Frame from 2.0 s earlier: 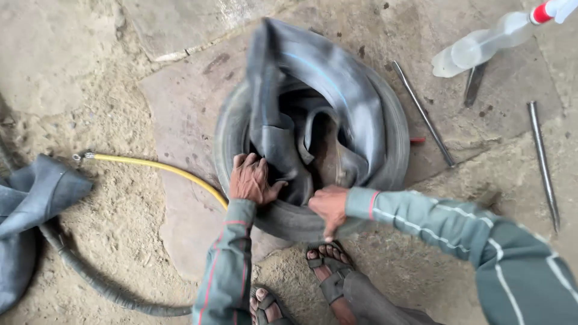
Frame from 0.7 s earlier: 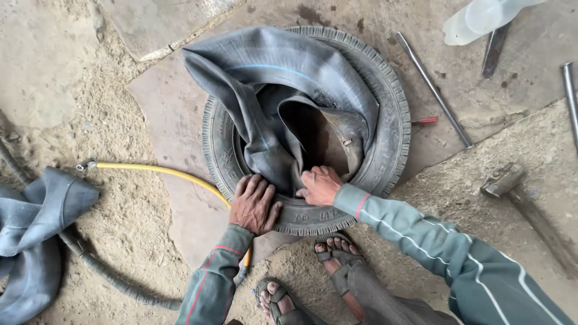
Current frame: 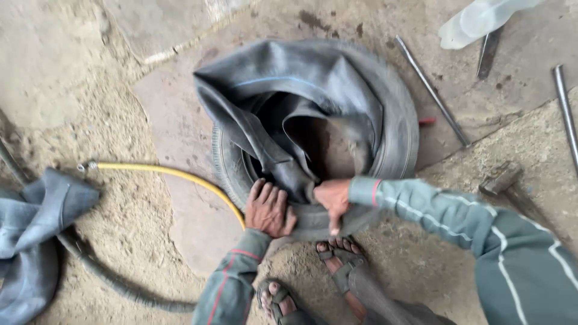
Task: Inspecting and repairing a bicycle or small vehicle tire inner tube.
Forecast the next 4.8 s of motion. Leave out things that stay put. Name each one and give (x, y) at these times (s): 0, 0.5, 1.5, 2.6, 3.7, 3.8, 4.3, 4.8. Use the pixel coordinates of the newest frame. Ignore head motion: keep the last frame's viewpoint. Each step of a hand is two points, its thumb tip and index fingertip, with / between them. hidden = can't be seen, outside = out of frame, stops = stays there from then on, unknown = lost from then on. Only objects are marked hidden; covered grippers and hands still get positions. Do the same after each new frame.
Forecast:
small black rubber tire: (315, 137) (314, 136) (316, 139) (308, 136) (282, 139) (283, 139) (283, 142) (288, 136)
gray inner tube with blue stripe: (294, 113) (286, 116) (289, 122) (291, 116) (298, 100) (299, 101) (300, 105) (302, 101)
left hand: (294, 212)/(283, 197) (292, 208)/(283, 198) (293, 212)/(288, 195) (254, 156)/(245, 135) (278, 204)/(282, 185) (309, 193)/(303, 175) (326, 185)/(315, 180) (333, 184)/(315, 170)
right hand: (340, 234)/(341, 204) (296, 183)/(314, 175) (287, 192)/(296, 196) (290, 241)/(300, 200) (311, 202)/(311, 178) (340, 175)/(352, 149) (337, 176)/(354, 160) (323, 179)/(323, 181)

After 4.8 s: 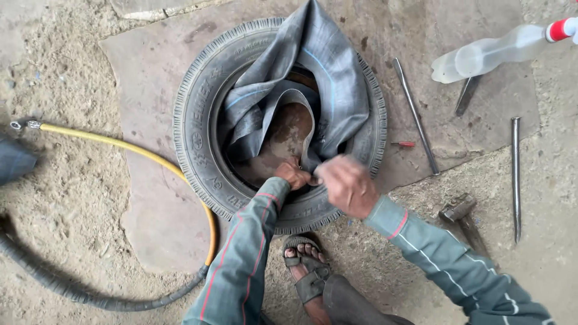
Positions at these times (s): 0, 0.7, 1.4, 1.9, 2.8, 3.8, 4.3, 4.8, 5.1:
small black rubber tire: (280, 126) (277, 120) (287, 125) (291, 127) (288, 132) (291, 129) (287, 126) (292, 132) (296, 138)
gray inner tube with blue stripe: (300, 93) (294, 89) (303, 98) (322, 120) (331, 120) (328, 117) (321, 115) (323, 116) (326, 117)
left hand: (320, 181)/(301, 165) (320, 197)/(292, 167) (302, 233)/(290, 186) (251, 206)/(256, 175) (334, 165)/(321, 137) (321, 175)/(298, 155) (321, 189)/(308, 170) stops
right hand: (323, 174)/(322, 176) (328, 212)/(293, 157) (348, 215)/(320, 181) (288, 204)/(290, 179) (352, 128)/(356, 114) (332, 159)/(342, 142) (334, 183)/(336, 169) (335, 193)/(332, 182) (330, 189)/(327, 182)

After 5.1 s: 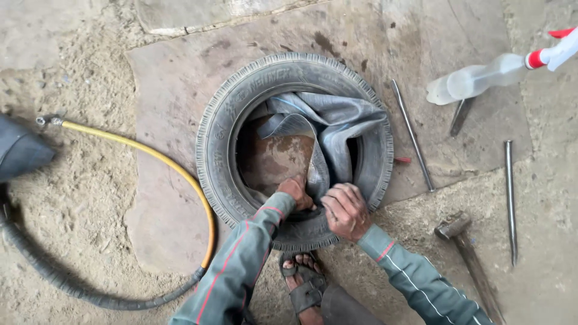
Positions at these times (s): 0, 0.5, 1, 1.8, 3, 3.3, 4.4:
small black rubber tire: (294, 152) (290, 140) (290, 139) (293, 138) (290, 151) stops
gray inner tube with blue stripe: (325, 134) (316, 122) (309, 127) (302, 135) (300, 155) (325, 156) (327, 157)
left hand: (315, 204)/(300, 184) (312, 200)/(294, 183) (302, 238)/(299, 187) (298, 225)/(297, 196) (270, 152)/(273, 153) (298, 158)/(300, 161) (312, 167)/(307, 160)
right hand: (326, 204)/(324, 197) (311, 184)/(302, 175) (325, 249)/(312, 190) (330, 227)/(321, 204) (331, 170)/(336, 167) (365, 136)/(363, 132) (314, 193)/(329, 185)

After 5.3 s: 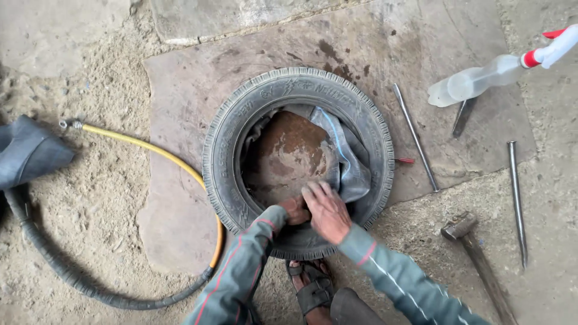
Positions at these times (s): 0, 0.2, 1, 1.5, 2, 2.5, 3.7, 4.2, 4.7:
small black rubber tire: (298, 163) (295, 161) (287, 156) (284, 173) (281, 153) (280, 161) (278, 161) (280, 164) (289, 162)
gray inner tube with blue stripe: (339, 162) (340, 155) (342, 155) (335, 179) (338, 161) (326, 156) (338, 153) (343, 163) (356, 170)
left hand: (314, 216)/(314, 204) (309, 216)/(301, 208) (310, 182)/(296, 179) (308, 172)/(303, 174) (305, 197)/(314, 180) (305, 208)/(293, 193) (292, 213)/(294, 197) (284, 218)/(282, 214) (314, 209)/(308, 200)
right hand: (314, 208)/(308, 197) (314, 207)/(308, 195) (329, 189)/(349, 169) (340, 166)/(344, 165) (332, 190)/(354, 165) (321, 203)/(330, 199) (310, 203)/(317, 199) (311, 252)/(315, 219) (328, 229)/(330, 201)

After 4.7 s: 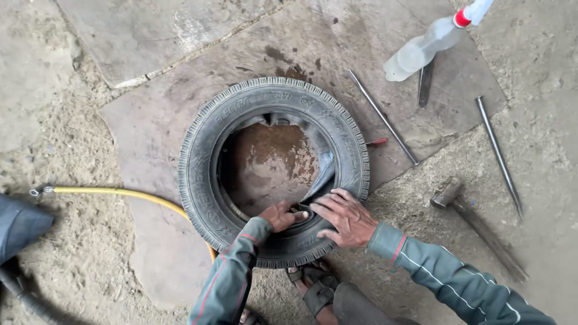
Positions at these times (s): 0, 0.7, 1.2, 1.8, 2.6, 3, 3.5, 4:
small black rubber tire: (274, 172) (270, 172) (271, 169) (277, 168) (277, 157) (266, 158) (273, 143) (254, 159)
gray inner tube with blue stripe: (322, 173) (325, 160) (313, 143) (317, 118) stops
left hand: (306, 214)/(301, 206) (300, 222)/(299, 209) (297, 220)/(298, 207) (288, 256)/(288, 217) (327, 246)/(305, 199) (271, 254)/(276, 211) (312, 244)/(301, 197) (300, 247)/(282, 206)
right hand: (320, 234)/(317, 205) (321, 246)/(301, 199) (343, 237)/(320, 196) (334, 251)/(313, 215) (351, 189)/(332, 172) (335, 176)/(330, 168) (388, 178)/(418, 157) (404, 213)/(436, 207)

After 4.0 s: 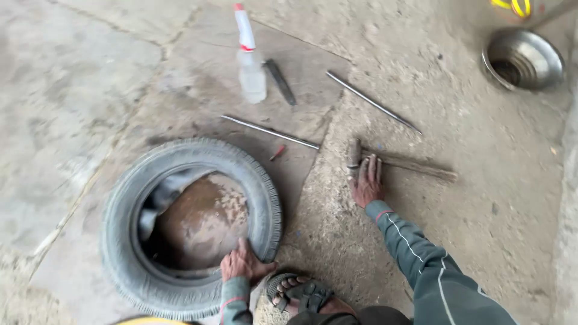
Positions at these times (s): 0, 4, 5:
small black rubber tire: (191, 229) (230, 180) (194, 295)
small round metal piece: hidden (441, 84) (243, 208)
right hand: (350, 179)/(366, 157) (442, 81)/(446, 82) (245, 210)/(240, 214)

